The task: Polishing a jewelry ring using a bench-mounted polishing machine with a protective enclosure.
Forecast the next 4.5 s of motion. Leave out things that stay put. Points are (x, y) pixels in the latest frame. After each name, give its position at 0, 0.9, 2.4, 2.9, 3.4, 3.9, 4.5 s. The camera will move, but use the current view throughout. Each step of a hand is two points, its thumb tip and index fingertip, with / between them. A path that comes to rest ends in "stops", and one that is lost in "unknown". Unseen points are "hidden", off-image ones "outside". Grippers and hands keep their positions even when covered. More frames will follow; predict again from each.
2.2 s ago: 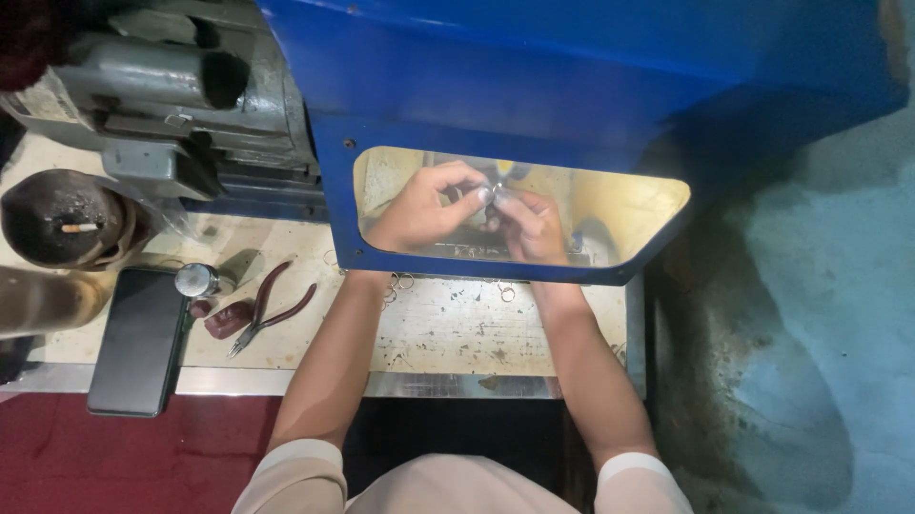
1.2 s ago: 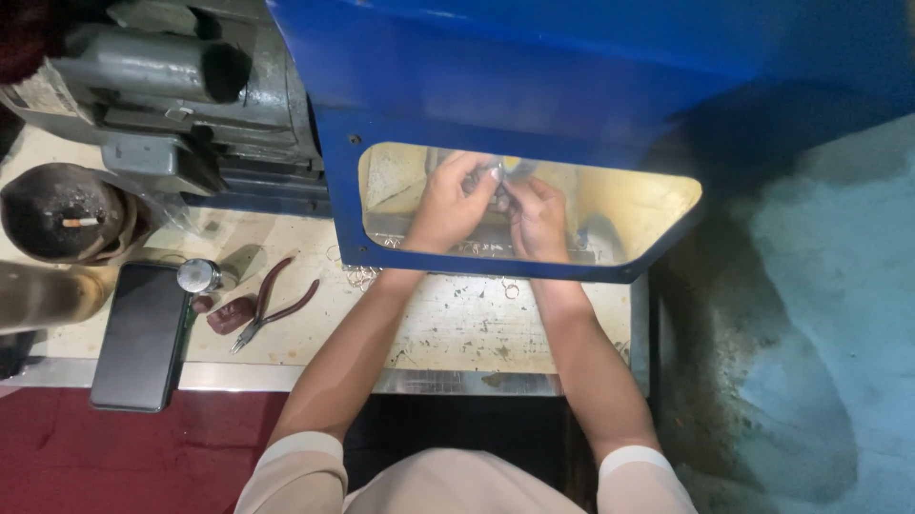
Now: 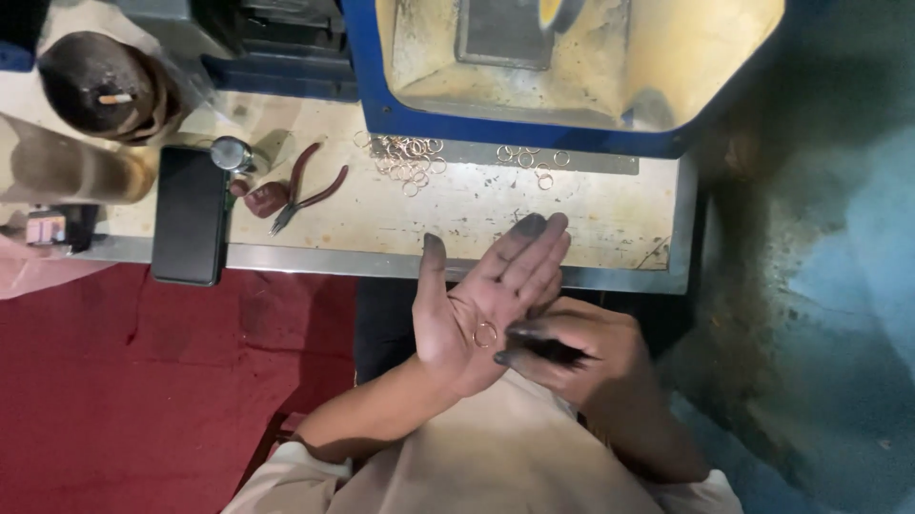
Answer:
small metal ring: (485, 334) (481, 362) (496, 347) (498, 336) (497, 357) (552, 350) hidden
left hand: (429, 237)/(529, 232) (423, 239)/(574, 238) (458, 216)/(600, 234) (470, 213)/(596, 232) (436, 238)/(565, 212) (546, 363)/(549, 333) (461, 227)/(463, 215)
right hand: (500, 360)/(506, 335) (541, 383)/(545, 358) (556, 354)/(555, 332) (556, 350)/(555, 328) (500, 347)/(509, 338) (555, 353)/(575, 348) (536, 240)/(538, 224)

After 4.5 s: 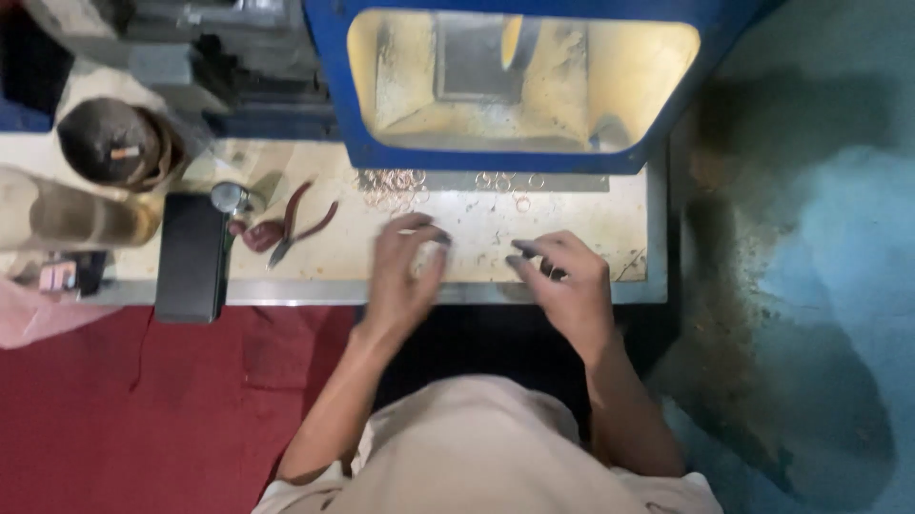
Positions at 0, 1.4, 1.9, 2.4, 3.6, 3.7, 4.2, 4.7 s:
left hand: (442, 249)/(443, 237) (488, 84)/(497, 67) (502, 73)/(508, 68) (502, 77)/(511, 73) (447, 70)/(430, 58) (447, 77)/(433, 56) (447, 84)/(437, 59) (490, 76)/(492, 58)
right hand: (513, 256)/(513, 241) (501, 98)/(510, 94) (507, 83)/(512, 89) (503, 82)/(508, 94) (482, 81)/(505, 59) (494, 92)/(538, 46) (471, 154)/(470, 131) (495, 92)/(499, 90)

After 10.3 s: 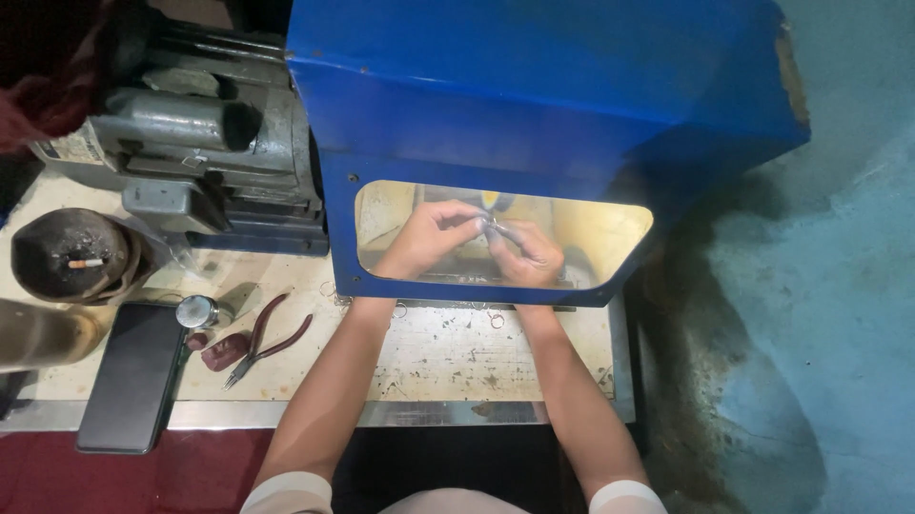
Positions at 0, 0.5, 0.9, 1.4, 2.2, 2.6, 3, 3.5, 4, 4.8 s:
right hand: (484, 231)/(491, 225) (486, 214)/(484, 218) (488, 217)/(482, 220) (486, 225)/(487, 222) (474, 222)/(472, 223) (479, 213)/(474, 218) (479, 210)/(475, 222) (485, 233)/(481, 235) (486, 233)/(485, 231) (488, 217)/(485, 223)

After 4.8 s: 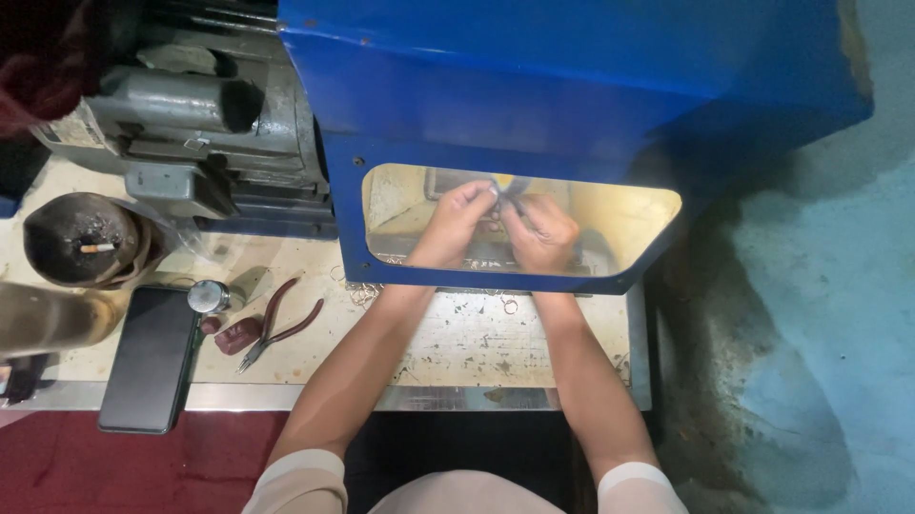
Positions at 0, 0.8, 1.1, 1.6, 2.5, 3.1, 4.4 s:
left hand: (496, 193)/(506, 192) (392, 333)/(398, 306) (194, 357)/(129, 335) (184, 379)/(111, 338) (195, 377)/(105, 341) (192, 363)/(122, 343) (494, 206)/(495, 190)
right hand: (504, 198)/(500, 205) (503, 193)/(508, 196) (504, 191)/(507, 187) (507, 187)/(510, 184) (509, 184)/(516, 180) (512, 189)/(513, 188) (499, 212)/(501, 210)

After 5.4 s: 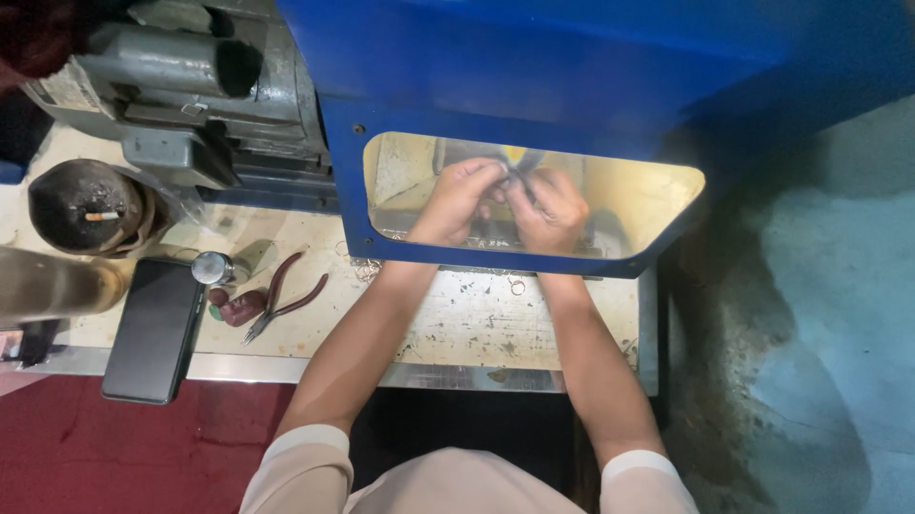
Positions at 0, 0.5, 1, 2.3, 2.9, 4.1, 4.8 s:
right hand: (515, 171)/(511, 179) (515, 181)/(517, 183) (514, 176)/(511, 175) (498, 165)/(501, 164) (503, 196)/(512, 192) (511, 182)/(516, 181) (506, 178)/(502, 181)

